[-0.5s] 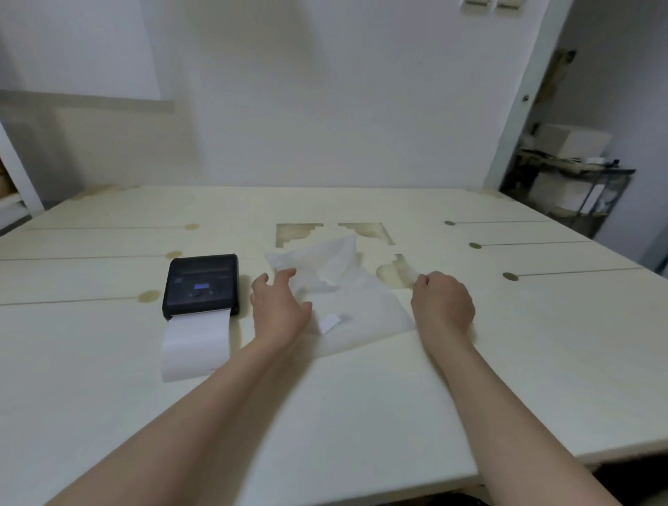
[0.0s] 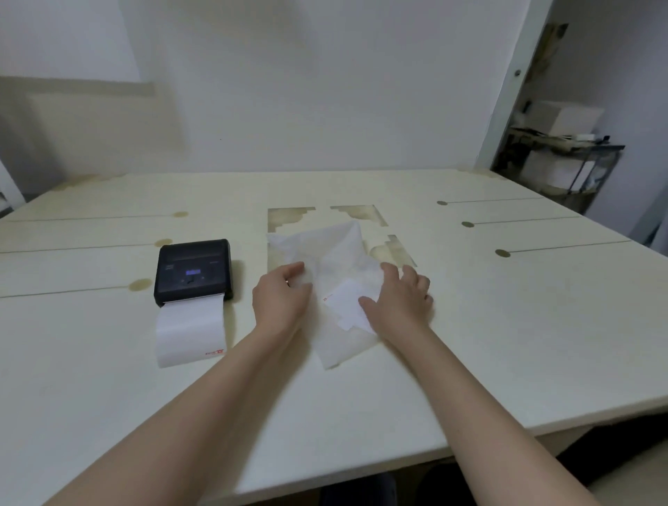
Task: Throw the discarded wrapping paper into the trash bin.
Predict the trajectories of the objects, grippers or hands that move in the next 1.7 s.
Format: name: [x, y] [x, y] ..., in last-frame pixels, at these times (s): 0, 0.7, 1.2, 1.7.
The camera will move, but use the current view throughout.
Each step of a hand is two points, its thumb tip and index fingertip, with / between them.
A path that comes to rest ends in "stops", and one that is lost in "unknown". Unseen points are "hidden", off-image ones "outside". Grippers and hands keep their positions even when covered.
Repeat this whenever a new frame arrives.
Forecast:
white translucent wrapping paper: [332, 289] [518, 338] outside outside
left hand: [300, 288]/[301, 263] [461, 346]/[500, 297] outside/[610, 488] outside/[484, 498]
right hand: [362, 293]/[382, 267] [499, 373]/[553, 361] outside outside

